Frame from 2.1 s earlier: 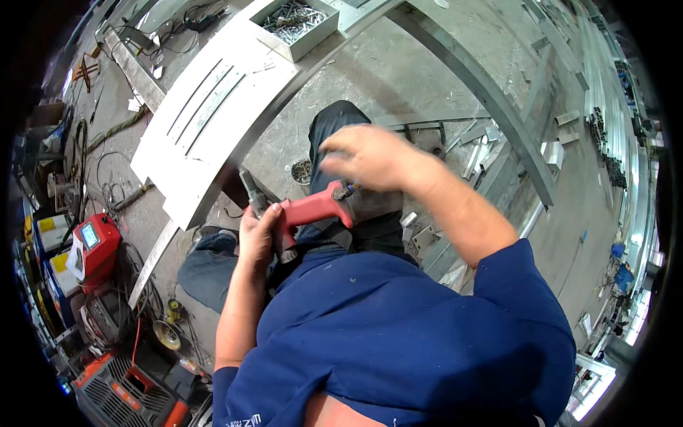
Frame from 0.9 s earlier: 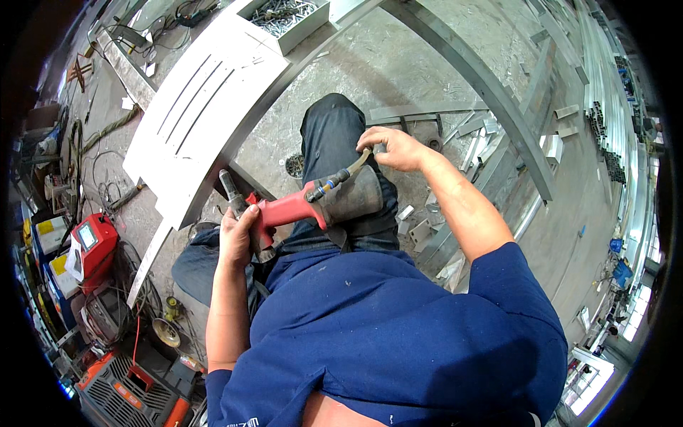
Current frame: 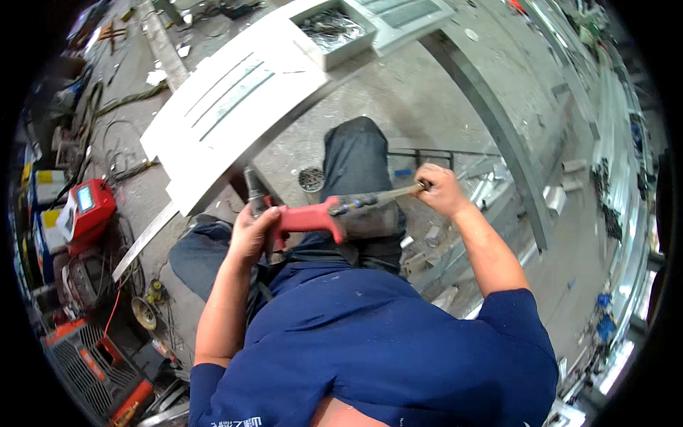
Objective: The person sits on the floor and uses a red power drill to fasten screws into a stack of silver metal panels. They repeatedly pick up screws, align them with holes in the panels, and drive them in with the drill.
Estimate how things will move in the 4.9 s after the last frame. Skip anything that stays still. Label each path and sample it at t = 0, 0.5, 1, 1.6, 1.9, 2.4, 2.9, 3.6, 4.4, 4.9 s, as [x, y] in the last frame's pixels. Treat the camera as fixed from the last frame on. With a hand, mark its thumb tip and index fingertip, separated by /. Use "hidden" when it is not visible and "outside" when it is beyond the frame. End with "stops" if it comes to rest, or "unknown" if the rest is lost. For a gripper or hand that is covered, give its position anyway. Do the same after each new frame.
red rivet gun (drill-like power tool): [312, 218] [315, 217] [309, 210] [343, 201] [341, 203] [349, 186] [337, 210] [364, 215] [344, 208] [344, 208]
long flat metal strip: [144, 239] [144, 239] [144, 239] [144, 239] [144, 239] [144, 239] [144, 239] [144, 239] [156, 239] [154, 258]
left hand: [277, 209]/[274, 203] [281, 206]/[279, 203] [304, 196]/[300, 198] [232, 235]/[236, 232] [214, 235]/[218, 232] [187, 236]/[192, 234] [188, 242]/[192, 240] [183, 236]/[183, 234] [193, 212]/[193, 204] [171, 248]/[168, 240]
right hand: [413, 192]/[420, 184] [410, 193]/[404, 180] [342, 226]/[324, 172] [362, 223]/[362, 177] [374, 221]/[360, 185] [368, 199]/[365, 174] [352, 225]/[361, 201] [371, 174]/[368, 158] [240, 130]/[235, 113] [246, 116]/[241, 102]

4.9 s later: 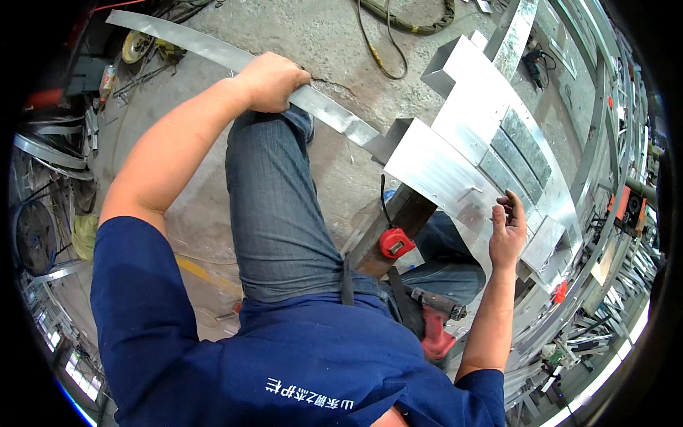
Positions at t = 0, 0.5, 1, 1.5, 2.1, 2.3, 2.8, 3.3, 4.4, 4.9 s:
long flat metal strip: [243, 61] [227, 67] [212, 72] [207, 81] [219, 79] [223, 77] [250, 74] [269, 75] [280, 78] [291, 76]
silver blind rivet: [524, 234] [524, 234] [524, 234] [524, 234] [524, 234] [524, 234] [524, 234] [520, 231] [506, 225] [500, 216]
silver blind rivet: [473, 189] [473, 189] [473, 189] [473, 189] [473, 189] [473, 187] [494, 139] [486, 130] stops
left hand: [282, 97]/[291, 87] [237, 85]/[246, 73] [213, 86]/[221, 70] [203, 92]/[211, 73] [209, 90]/[218, 71] [218, 89]/[228, 70] [268, 95]/[277, 79] [302, 107]/[313, 92] [325, 122]/[339, 104] [340, 125]/[354, 108]
right hand: [495, 207]/[505, 192] [496, 212]/[505, 200] [383, 160]/[404, 108] [356, 147]/[361, 127] [461, 179]/[477, 169] [471, 186]/[475, 184] [491, 142]/[492, 134] [521, 234]/[528, 228] [504, 229]/[505, 224] [498, 219]/[497, 214]

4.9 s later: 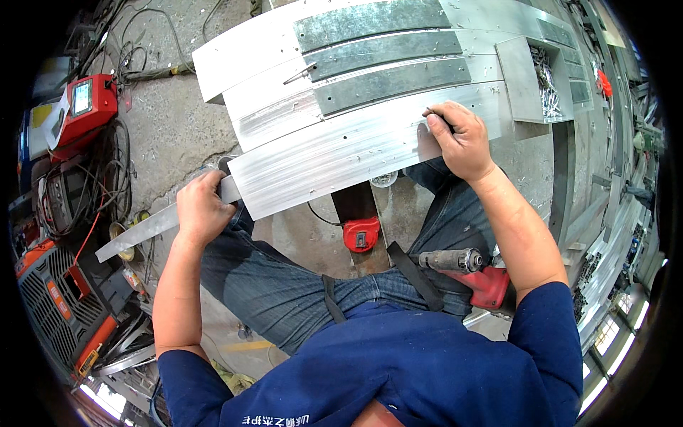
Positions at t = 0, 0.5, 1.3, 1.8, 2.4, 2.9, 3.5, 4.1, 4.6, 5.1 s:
long flat metal strip: [171, 217] [169, 221] [157, 229] [158, 225] [169, 222] [168, 220] [168, 217] [165, 214] [168, 213] [184, 209]
silver blind rivet: [429, 113] [361, 121] hidden hidden [455, 105] [440, 117] stops
left hand: [226, 205]/[222, 182] [227, 205]/[223, 183] [231, 203]/[226, 183] [198, 215]/[190, 203] [203, 217]/[193, 205] [201, 218]/[191, 205] [195, 216]/[185, 206] [194, 212]/[183, 202] [196, 213]/[188, 201] [218, 204]/[215, 190]
right hand: [431, 118]/[428, 113] [366, 140]/[358, 122] [226, 187]/[225, 172] [222, 184]/[222, 173] [421, 96]/[440, 107] [414, 110]/[440, 114] stops

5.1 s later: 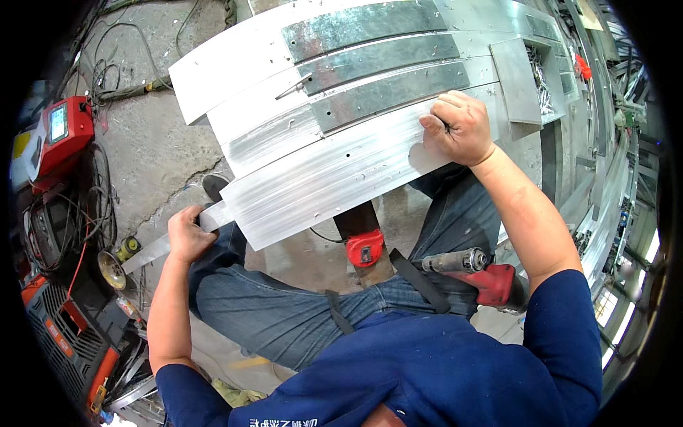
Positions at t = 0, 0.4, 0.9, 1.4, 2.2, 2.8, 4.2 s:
silver blind rivet: [444, 127] [448, 127] [440, 111] [510, 108] [356, 145] [350, 158] [346, 154]
right hand: [416, 119]/[442, 122] [417, 120]/[443, 122] [424, 109]/[434, 109] [495, 105]/[486, 100] [362, 145]/[358, 138] [357, 157]/[355, 151] [349, 151]/[347, 145]

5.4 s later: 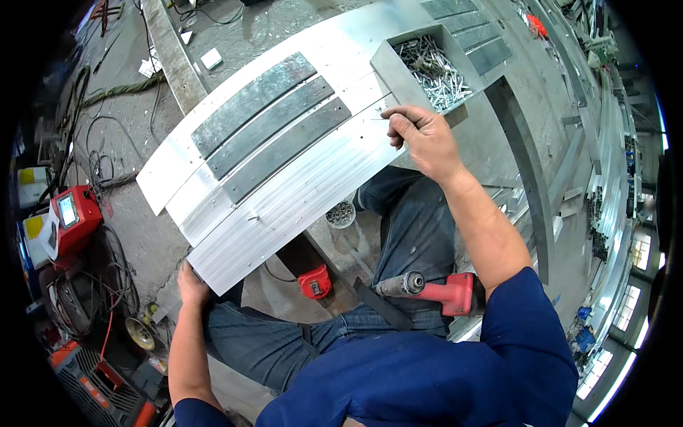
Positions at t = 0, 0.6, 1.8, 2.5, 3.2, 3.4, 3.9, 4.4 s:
silver blind rivet: [384, 116] [367, 131] [365, 138] stops
right hand: [388, 123]/[378, 118] [375, 129]/[374, 127] [368, 137]/[368, 133] [368, 137]/[367, 132] [368, 137]/[367, 132] [368, 137]/[366, 132] [369, 139]/[367, 134] [369, 145]/[367, 139]

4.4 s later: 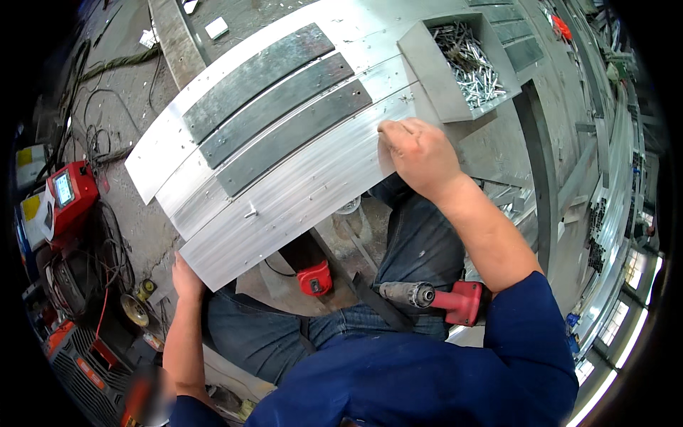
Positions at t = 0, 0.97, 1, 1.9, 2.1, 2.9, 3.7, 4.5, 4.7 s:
silver blind rivet: [381, 131] [390, 126] [390, 127] [388, 128] [383, 127] [403, 126] [413, 130] [406, 118] [402, 123]
left hand: [199, 260]/[187, 250] [202, 260]/[187, 254] [202, 259]/[187, 253] [208, 253]/[202, 244] [207, 253]/[202, 244] [208, 253]/[202, 241] [207, 257]/[200, 250] stops
right hand: [388, 138]/[387, 130] [395, 128]/[391, 123] [395, 128]/[391, 123] [394, 128]/[392, 122] [390, 133]/[387, 125] [411, 129]/[409, 122] [423, 136]/[424, 128] [409, 115]/[409, 114] [405, 122]/[406, 119]

